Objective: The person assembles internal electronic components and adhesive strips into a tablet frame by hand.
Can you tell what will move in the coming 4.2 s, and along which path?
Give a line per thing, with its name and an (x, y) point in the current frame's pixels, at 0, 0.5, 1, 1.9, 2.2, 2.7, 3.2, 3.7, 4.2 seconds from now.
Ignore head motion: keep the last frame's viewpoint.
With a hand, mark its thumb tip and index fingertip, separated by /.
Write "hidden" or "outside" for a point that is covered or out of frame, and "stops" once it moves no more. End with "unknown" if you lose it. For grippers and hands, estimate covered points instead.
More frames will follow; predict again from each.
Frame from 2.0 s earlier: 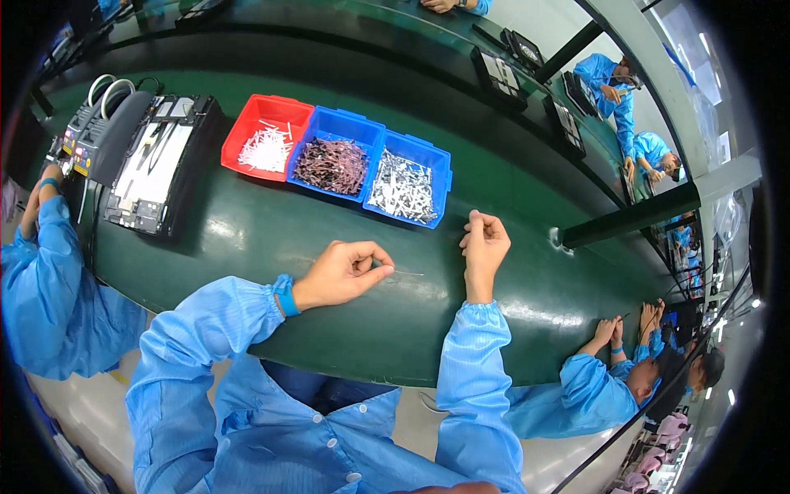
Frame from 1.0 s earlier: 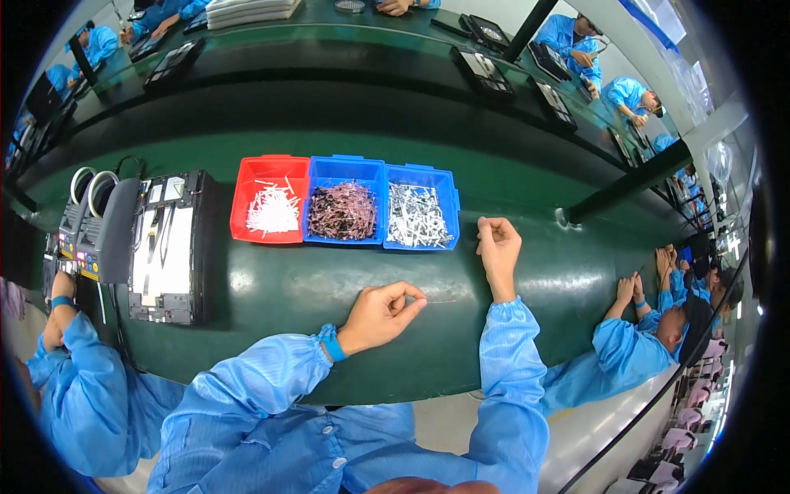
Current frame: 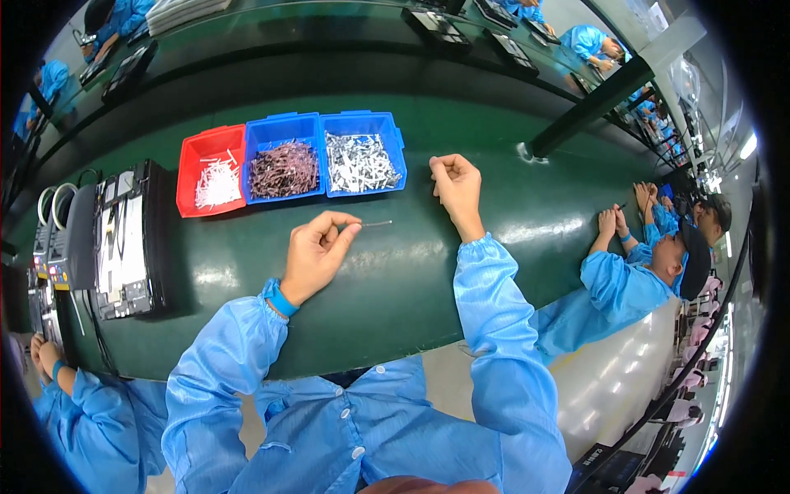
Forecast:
thin adhesive strip with white tip: (375, 224) (344, 232) (346, 228) (345, 226) (345, 226) (343, 226) (342, 254) (336, 250) (335, 245)
left hand: (354, 228)/(353, 223) (326, 237)/(326, 231) (327, 235)/(327, 231) (327, 233)/(326, 228) (326, 232)/(325, 228) (325, 233)/(324, 229) (331, 248)/(337, 248) (330, 245)/(336, 245) (327, 243)/(336, 245)
right hand: (434, 159)/(434, 167) (412, 176)/(428, 155) (380, 195)/(399, 170) (396, 182)/(400, 173) (413, 172)/(401, 173) (407, 172)/(400, 173) stops

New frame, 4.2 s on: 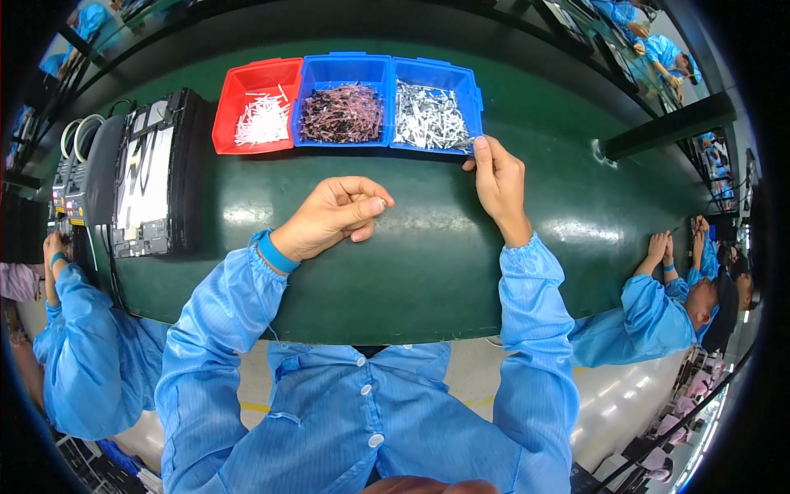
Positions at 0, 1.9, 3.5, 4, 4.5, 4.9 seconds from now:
right hand: (477, 140)/(470, 137) (470, 146)/(470, 137) (466, 147)/(469, 137) (472, 149)/(470, 135) (473, 159)/(477, 151) (470, 158)/(473, 155)

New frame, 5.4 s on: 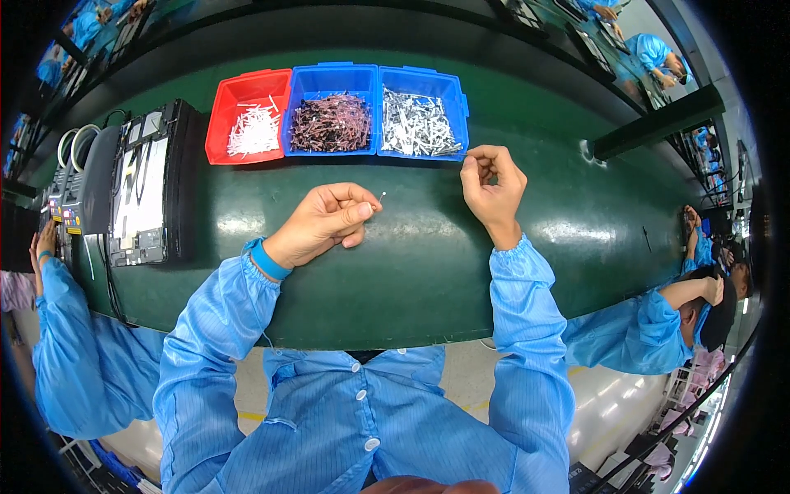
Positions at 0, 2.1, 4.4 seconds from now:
right hand: (470, 156)/(473, 156) (457, 155)/(456, 149) (450, 167)/(456, 158)

